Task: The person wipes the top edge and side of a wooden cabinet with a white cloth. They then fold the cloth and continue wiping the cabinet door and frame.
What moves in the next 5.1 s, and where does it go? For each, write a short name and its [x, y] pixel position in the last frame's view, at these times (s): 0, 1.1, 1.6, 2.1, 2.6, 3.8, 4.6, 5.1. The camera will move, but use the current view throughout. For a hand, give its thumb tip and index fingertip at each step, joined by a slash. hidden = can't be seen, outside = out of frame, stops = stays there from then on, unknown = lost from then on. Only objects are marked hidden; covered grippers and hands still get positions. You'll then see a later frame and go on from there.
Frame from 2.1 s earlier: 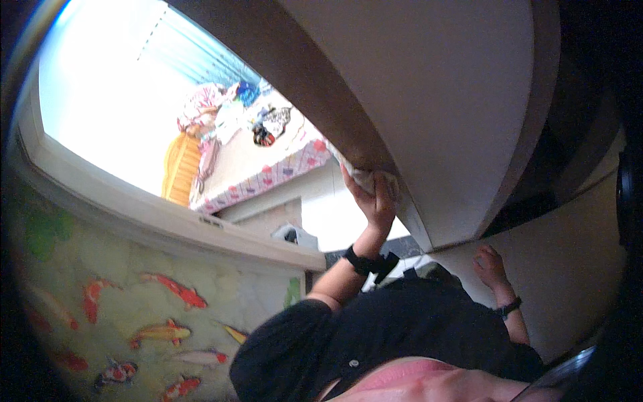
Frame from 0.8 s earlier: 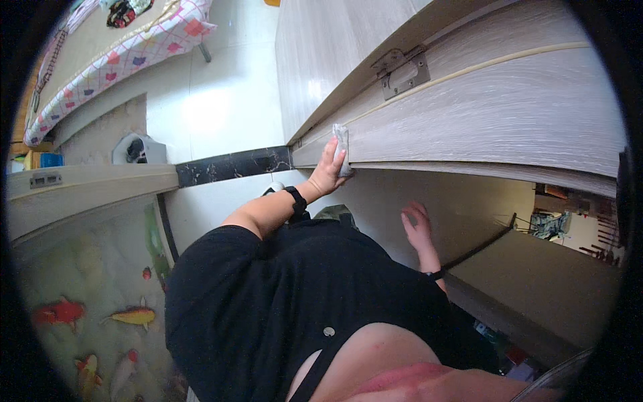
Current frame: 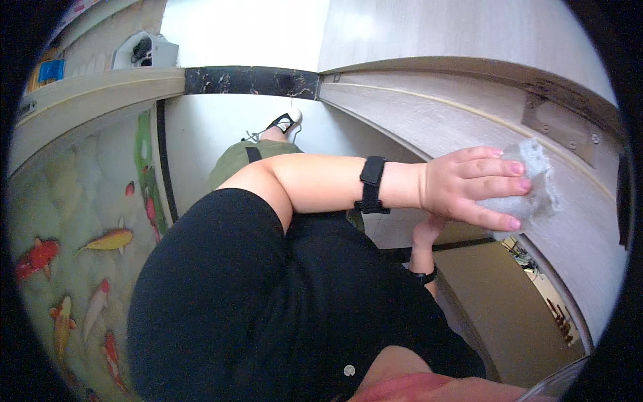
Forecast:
white cloth: [524, 191] [354, 88] [373, 88] [353, 89] [355, 95] [388, 95] [411, 128] [396, 135]
left hand: [487, 213]/[509, 226] [359, 107]/[358, 81] [375, 105]/[380, 73] [359, 103]/[360, 79] [359, 106]/[362, 81] [352, 71]/[376, 81] [342, 54]/[351, 59] [343, 48]/[350, 43]
right hand: [428, 211]/[443, 200] [370, 147]/[383, 147] [365, 145]/[378, 145] [314, 140]/[322, 136] unknown

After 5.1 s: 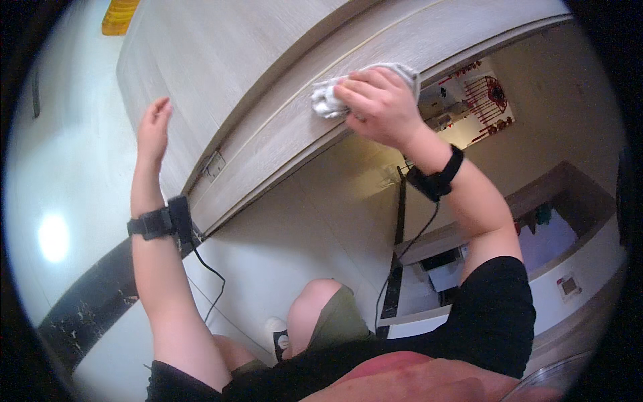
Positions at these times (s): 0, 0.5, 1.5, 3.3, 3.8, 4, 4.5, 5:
white cloth: [360, 86] [498, 16] [389, 67] [258, 173] [243, 190] [229, 204] [268, 179] [230, 209]
left hand: [167, 104]/[168, 100] [197, 121]/[191, 117] [96, 122]/[106, 122] [164, 201]/[169, 209] [160, 199]/[166, 209] [132, 210]/[139, 216] [174, 187]/[183, 197] [139, 208]/[148, 215]
right hand: [357, 99]/[346, 84] [486, 13]/outside [361, 67]/[360, 51] [262, 184]/[250, 177] [243, 203]/[238, 199] [229, 214]/[227, 210] [265, 191]/[253, 186] [229, 220]/[226, 215]

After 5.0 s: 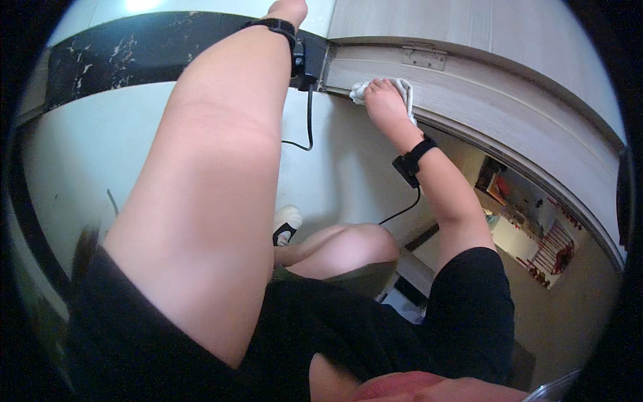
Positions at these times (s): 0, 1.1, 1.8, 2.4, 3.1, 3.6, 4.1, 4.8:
white cloth: [383, 93] [422, 92] [350, 64] [357, 65] [363, 60] [352, 84] [518, 184] [486, 141]
left hand: outside/[299, 14] [332, 25]/[328, 37] [268, 0]/[261, 13] outside/[273, 2] [277, 2]/[267, 14] [280, 7]/[267, 19] [275, 14]/[260, 22] [278, 40]/[268, 42]
right hand: [372, 98]/[372, 92] [403, 96]/[398, 89] [330, 75]/[333, 73] [339, 71]/[342, 69] [336, 66]/[339, 66] [334, 93]/[335, 94] [540, 195]/[561, 202] [469, 135]/[500, 153]

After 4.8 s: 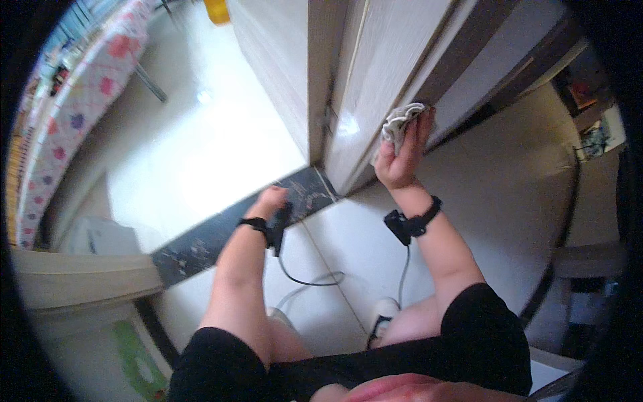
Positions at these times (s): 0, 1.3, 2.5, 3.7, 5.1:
white cloth: [400, 125] outside outside [359, 181] [321, 200]
left hand: [286, 189]/[284, 194] [307, 192]/[306, 195] [331, 199]/[328, 202] [309, 233]/[306, 231] [315, 269]/[310, 258]
right hand: [388, 140]/[419, 114] [405, 51]/[439, 9] [514, 28]/outside [364, 178]/[381, 174] [335, 190]/[327, 185]

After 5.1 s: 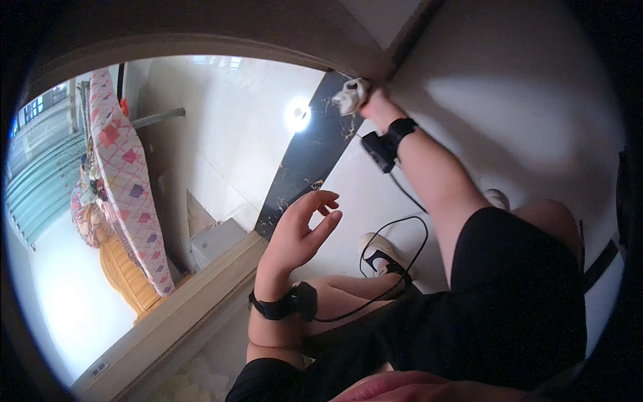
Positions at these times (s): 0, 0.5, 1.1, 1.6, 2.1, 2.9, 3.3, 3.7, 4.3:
white cloth: [352, 96] [363, 127] [367, 101] [395, 80] [426, 32] [425, 31] [377, 87] [419, 36] [392, 75]
left hand: [339, 216]/[334, 201] [355, 201]/[350, 185] [344, 210]/[339, 195] [350, 200]/[345, 183] [333, 224]/[331, 214] [337, 223]/[337, 206] [343, 222]/[339, 204] [349, 220]/[347, 199] [363, 230]/[362, 208]
right hand: [358, 77]/[347, 77] [381, 105]/[379, 105] [386, 64]/[394, 63] [399, 54]/[409, 50] [433, 1]/[432, 7] [416, 11]/[422, 7] [396, 51]/[408, 45] [409, 26]/[414, 14] [401, 43]/[408, 37]

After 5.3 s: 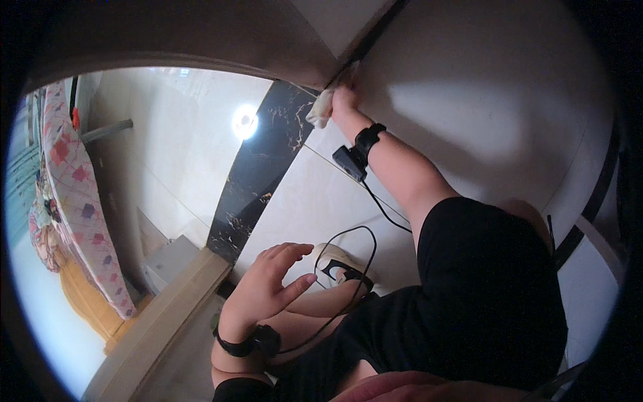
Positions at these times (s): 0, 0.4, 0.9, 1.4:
white cloth: [323, 105] [310, 144] [283, 134] [305, 223]
left hand: [314, 280]/[311, 252] [332, 269]/[324, 240] [341, 254]/[334, 229] [366, 316]/[378, 291]
right hand: [339, 75]/[344, 75] [305, 116]/[299, 122] [272, 103]/[256, 119] [314, 212]/[306, 212]

